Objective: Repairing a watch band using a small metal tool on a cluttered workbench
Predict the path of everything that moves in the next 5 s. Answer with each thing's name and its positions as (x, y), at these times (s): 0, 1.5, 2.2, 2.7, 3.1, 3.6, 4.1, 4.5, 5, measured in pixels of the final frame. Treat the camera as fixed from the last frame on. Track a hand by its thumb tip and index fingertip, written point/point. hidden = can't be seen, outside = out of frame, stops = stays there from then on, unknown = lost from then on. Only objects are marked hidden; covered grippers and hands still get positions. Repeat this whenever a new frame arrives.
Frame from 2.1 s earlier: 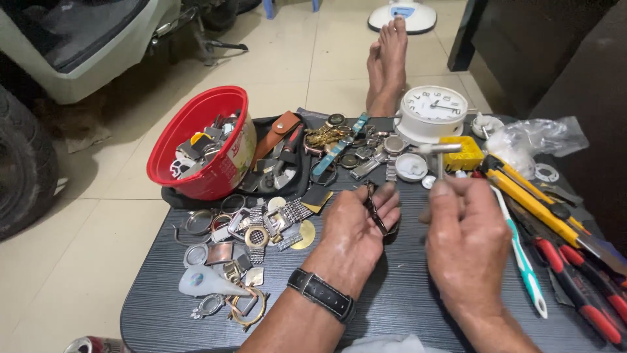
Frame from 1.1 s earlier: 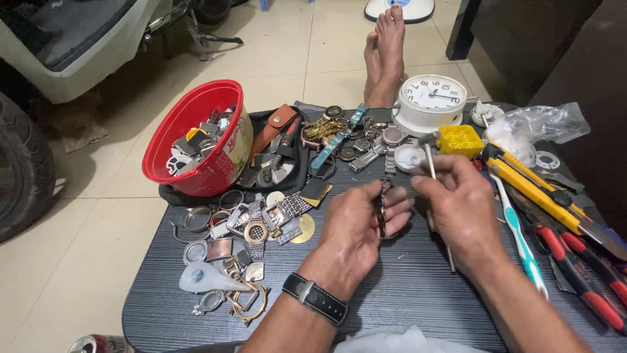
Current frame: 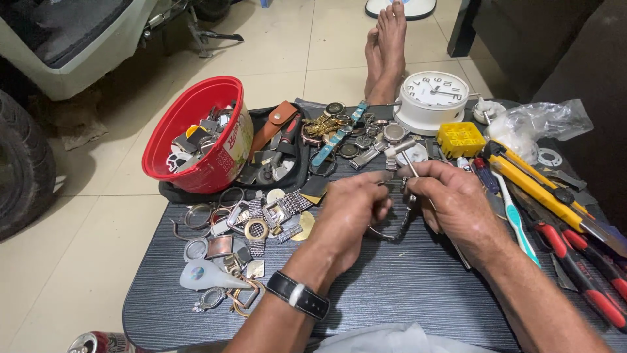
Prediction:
dark metal link-band watch: (402, 214) (397, 213) (394, 226) (394, 218) (394, 216) (402, 219) stops
left hand: (385, 192)/(394, 179) (385, 201)/(394, 209) (385, 203)/(393, 207) (377, 188)/(387, 193) (373, 182)/(381, 184) (379, 189)/(382, 196) stops
right hand: (414, 184)/(403, 175) (401, 195)/(395, 196) (398, 198)/(394, 199) (405, 195)/(402, 188) (399, 197)/(405, 191) (403, 198)/(399, 194) (404, 193)/(396, 194) stops

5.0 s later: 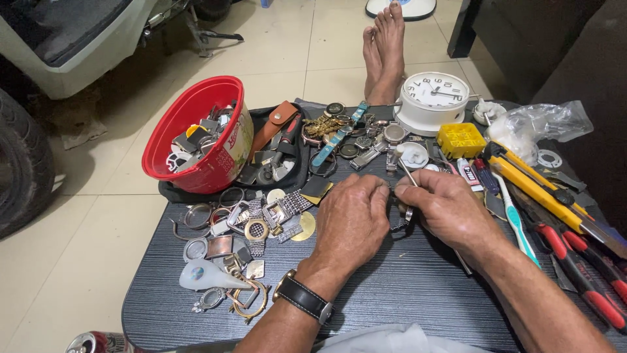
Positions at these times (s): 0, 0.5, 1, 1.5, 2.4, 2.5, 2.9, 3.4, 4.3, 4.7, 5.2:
right hand: (404, 192)/(396, 195) (402, 190)/(398, 196) (404, 195)/(401, 190) (404, 188)/(403, 182) (409, 191)/(406, 187) (407, 192)/(401, 187) (407, 191)/(401, 190) (403, 194)/(404, 200) (407, 188)/(405, 194) (410, 189)/(407, 193) (405, 195)/(405, 200)

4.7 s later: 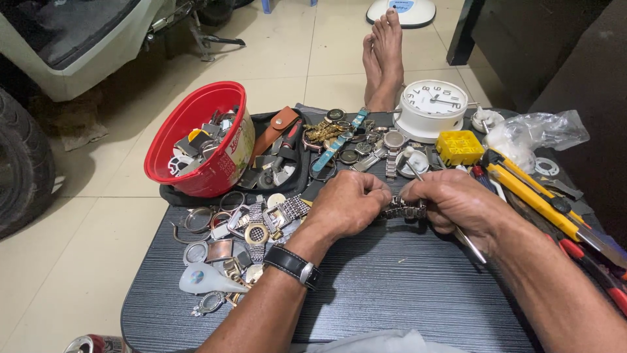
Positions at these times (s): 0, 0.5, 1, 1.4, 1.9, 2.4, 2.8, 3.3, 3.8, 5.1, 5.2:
small metal watchmaker's hammer: (414, 173) (416, 178) (418, 178) (417, 179) (416, 180) (418, 181) (418, 184) (415, 182) (407, 183) (412, 184) (423, 182)
dark metal link-band watch: (405, 210) (405, 217) (405, 216) (405, 219) (404, 221) (404, 221) (403, 223) (401, 222) (400, 226) (402, 224) (403, 219)
left hand: (382, 200)/(390, 202) (382, 201)/(390, 209) (382, 201)/(389, 211) (383, 205)/(391, 211) (383, 208)/(390, 208) (383, 204)/(387, 215) (384, 204)/(386, 217) (384, 202)/(384, 206) (387, 218)/(391, 218) (389, 215)/(392, 220) (390, 210)/(393, 220)
right hand: (411, 196)/(408, 200) (406, 202)/(405, 206) (408, 200)/(406, 205) (405, 203)/(405, 207) (403, 205)/(406, 210) (408, 207)/(406, 209) (404, 208)/(405, 212) (397, 202)/(398, 206) (399, 207)/(408, 222) (406, 206)/(403, 213) (408, 190)/(408, 195)

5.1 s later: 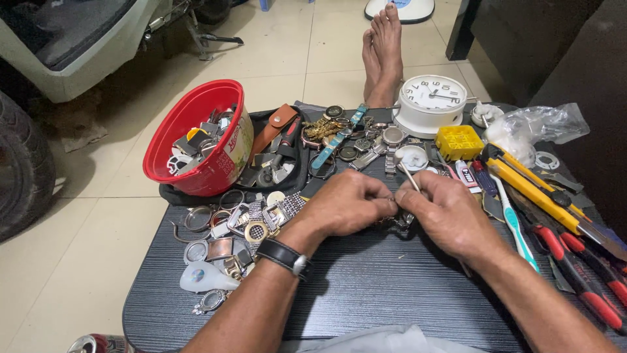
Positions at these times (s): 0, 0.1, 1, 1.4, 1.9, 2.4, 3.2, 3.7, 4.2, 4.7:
small metal watchmaker's hammer: (409, 178) (420, 177) (407, 173) (407, 173) (406, 176) (406, 179) (411, 182) (418, 176) (420, 192) (405, 186)
dark metal link-band watch: (400, 219) (401, 214) (403, 211) (405, 211) (402, 214) (402, 215) (406, 224) (413, 213) (411, 216) (400, 221)
left hand: (387, 210)/(390, 215) (388, 205)/(390, 215) (382, 200)/(387, 205) (385, 202)/(389, 203) (383, 199)/(388, 202) (380, 199)/(387, 209) (386, 209)/(392, 207) (387, 201)/(385, 203) (385, 204)/(383, 205) (388, 206)/(390, 203)
right hand: (404, 200)/(401, 208) (405, 185)/(406, 190) (404, 182)/(413, 200) (401, 181)/(410, 198) (402, 196)/(403, 201) (400, 200)/(398, 203) (398, 205)/(403, 204) (429, 192)/(417, 199) (433, 218)/(435, 209) (408, 207)/(407, 201)

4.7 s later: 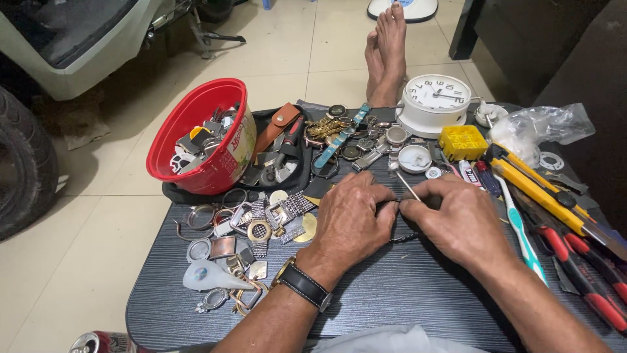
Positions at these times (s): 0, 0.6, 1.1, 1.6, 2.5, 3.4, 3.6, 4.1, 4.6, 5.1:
small metal watchmaker's hammer: (408, 186) (410, 185) (411, 184) (424, 186) (424, 177) (414, 194) (406, 202) (407, 200) (406, 201) (430, 182)
dark metal link-band watch: (403, 222) (404, 226) (414, 219) (417, 218) (416, 219) (403, 225) (399, 228) (399, 226) (395, 222) (398, 211)
left hand: (391, 207)/(392, 203) (391, 211)/(391, 203) (393, 210)/(390, 207) (392, 209)/(387, 209) (392, 211)/(387, 208) (393, 212)/(385, 212) (392, 211)/(384, 210) (392, 212)/(383, 210) (391, 215)/(382, 212) (391, 195)/(392, 189)
right hand: (411, 208)/(410, 201) (411, 210)/(405, 207) (428, 195)/(415, 197) (441, 209)/(444, 212) (439, 199)/(433, 204) (421, 213)/(427, 234) (416, 219)/(427, 240) (416, 216)/(426, 236) (416, 216)/(425, 234) (410, 191)/(418, 198)

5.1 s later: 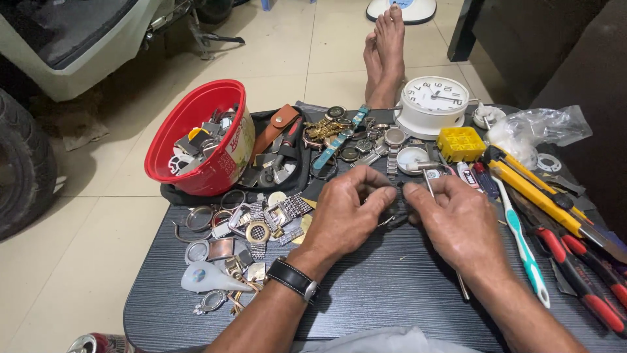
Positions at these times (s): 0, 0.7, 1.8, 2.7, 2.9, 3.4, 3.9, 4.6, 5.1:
small metal watchmaker's hammer: (428, 183) (410, 184) (429, 196) (427, 177) (415, 187) (407, 195) (413, 190) (405, 193) (398, 198)
dark metal link-band watch: (397, 212) (394, 188) (403, 219) (409, 210) (404, 212) (399, 217) (400, 211) (396, 217) (392, 218)
left hand: (390, 196)/(390, 190) (391, 194)/(387, 171) (386, 201)/(387, 199) (380, 200)/(378, 201) (381, 200)/(380, 201) (382, 201)/(380, 202) (381, 202)/(379, 202) (376, 207)/(371, 210) (377, 206)/(374, 209)
right hand: (408, 192)/(417, 200) (396, 202)/(399, 191) (420, 219)/(420, 217) (425, 196)/(433, 194) (426, 204)/(420, 216) (417, 212)/(421, 221) (421, 207)/(425, 213) (414, 210)/(416, 218) (406, 215)/(414, 226)

